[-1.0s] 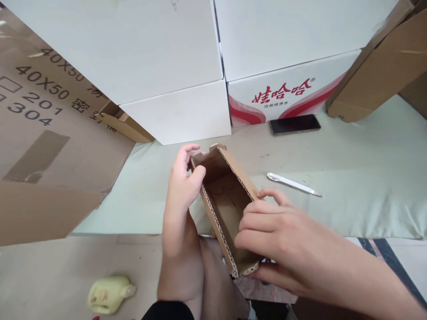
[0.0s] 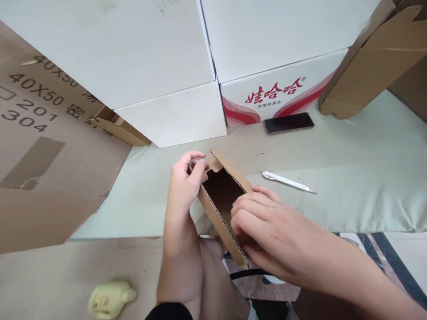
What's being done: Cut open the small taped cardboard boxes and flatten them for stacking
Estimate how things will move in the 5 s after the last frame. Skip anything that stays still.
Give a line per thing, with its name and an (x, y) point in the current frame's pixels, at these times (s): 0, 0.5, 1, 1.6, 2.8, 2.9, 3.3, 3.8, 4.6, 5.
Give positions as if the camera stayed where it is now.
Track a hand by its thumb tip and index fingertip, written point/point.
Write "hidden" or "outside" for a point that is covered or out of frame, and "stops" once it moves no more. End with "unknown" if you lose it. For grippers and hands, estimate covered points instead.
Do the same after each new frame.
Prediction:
left hand: (205, 161)/(206, 158) (200, 162)/(206, 173) (206, 158)/(208, 164) (205, 156)/(199, 151) (206, 161)/(207, 157) (206, 162)/(207, 157) (205, 163)/(207, 158) (206, 162)/(208, 159) (210, 162)/(209, 160) (208, 163)/(205, 164)
right hand: (244, 235)/(244, 246) (250, 224)/(251, 240) (249, 223)/(247, 233) (254, 229)/(246, 244) (238, 237)/(239, 245) (238, 229)/(234, 235) (237, 218)/(228, 213) (236, 218)/(226, 211) (235, 201)/(236, 185) (233, 214)/(230, 191)

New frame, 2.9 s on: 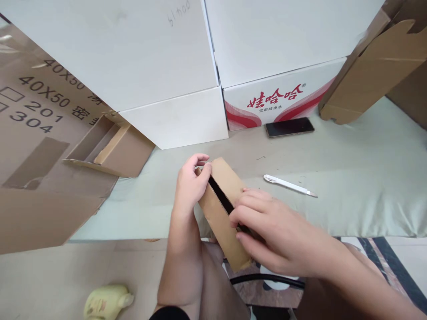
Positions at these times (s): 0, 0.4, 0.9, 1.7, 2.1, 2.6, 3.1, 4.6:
small brown cardboard box: (227, 212) (227, 213) (228, 213) (231, 213) (231, 216) (226, 222) (225, 225) (217, 230)
left hand: (209, 164)/(209, 160) (208, 165)/(209, 160) (209, 165)/(210, 161) (213, 164)/(211, 163) (211, 165)/(207, 166) (213, 165)/(208, 167) (223, 168)/(212, 166) (214, 171)/(205, 181)
right hand: (241, 231)/(238, 237) (239, 220)/(231, 215) (239, 221)/(229, 213) (238, 203)/(239, 187) (236, 216)/(232, 193) (229, 221)/(232, 202) (227, 224)/(229, 197) (216, 251)/(202, 218)

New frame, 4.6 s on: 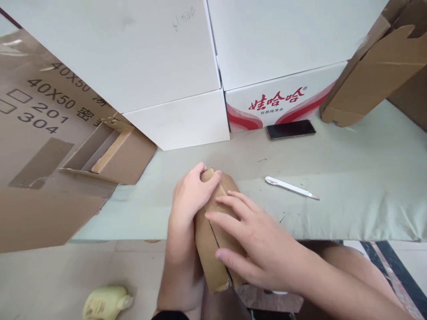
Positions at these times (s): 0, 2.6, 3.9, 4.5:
small brown cardboard box: (219, 231) (239, 194) (239, 195) (241, 197)
white utility knife: (291, 188) (291, 188) (270, 169) (275, 162)
left hand: (216, 173)/(206, 182) (215, 153)/(223, 154) (227, 162)/(221, 148) (229, 163)/(224, 148)
right hand: (218, 252)/(204, 219) (247, 204)/(228, 194) (276, 174)/(264, 164) (273, 166)/(268, 152)

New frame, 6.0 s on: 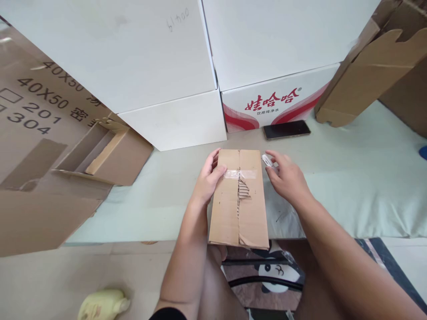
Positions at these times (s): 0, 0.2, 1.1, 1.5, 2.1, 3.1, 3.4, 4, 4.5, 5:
small brown cardboard box: (239, 198) (239, 198) (240, 198) (246, 205) (251, 211) (259, 211) (256, 217) stops
white utility knife: (269, 163) (268, 163) (305, 155) (308, 153) (290, 163) (301, 159) (286, 160) (310, 155) (334, 151) (275, 159)
left hand: (226, 164)/(222, 148) (227, 164)/(221, 149) (227, 164)/(222, 149) (236, 167)/(229, 150) (247, 172)/(238, 153) (248, 175)/(238, 153) (250, 179)/(242, 155) stops
right hand: (268, 167)/(264, 153) (267, 167)/(262, 156) (301, 150)/(315, 126) (304, 149)/(324, 127) (286, 157)/(285, 147) (299, 158)/(306, 141) (284, 155)/(284, 142) (309, 150)/(318, 139) (334, 142)/(340, 132) (271, 168)/(268, 160)

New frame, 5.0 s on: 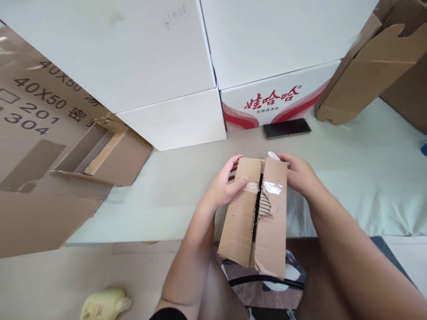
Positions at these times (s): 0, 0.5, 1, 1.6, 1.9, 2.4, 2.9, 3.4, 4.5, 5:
small brown cardboard box: (256, 216) (254, 216) (255, 216) (253, 220) (262, 226) (270, 228) (281, 239) (281, 242) (267, 249) (269, 251)
white utility knife: (275, 157) (261, 167) stops
left hand: (250, 177)/(243, 157) (250, 176)/(243, 157) (251, 176)/(244, 157) (247, 175)/(241, 156) (248, 175)/(242, 156) (238, 169)/(258, 168) (242, 172)/(258, 166) (235, 167)/(250, 174) (221, 160)/(218, 189) (216, 159)/(212, 190)
right hand: (271, 166)/(268, 158) (278, 154)/(270, 160) (270, 162)/(262, 159) (283, 154)/(273, 157) (297, 151)/(298, 171) (304, 153)/(307, 173) (297, 157)/(301, 178) (287, 158)/(294, 180) (279, 161)/(281, 179) (281, 161)/(273, 172)

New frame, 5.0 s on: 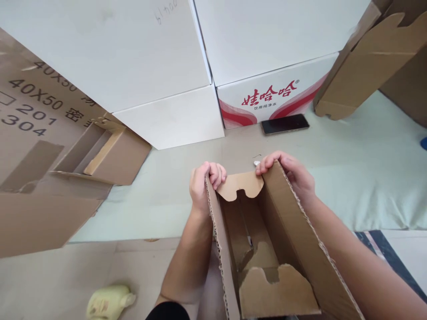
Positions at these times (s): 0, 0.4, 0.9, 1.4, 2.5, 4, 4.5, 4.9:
small brown cardboard box: (264, 246) (263, 246) (262, 243) (264, 243) (263, 242) (261, 246) (258, 247) (258, 239)
right hand: (276, 157)/(269, 168) (276, 157)/(270, 170) (270, 159)/(263, 167) (267, 160)/(263, 166) (266, 159)/(262, 166) (267, 157)/(276, 175) (266, 158)/(273, 175) (267, 168)/(257, 161)

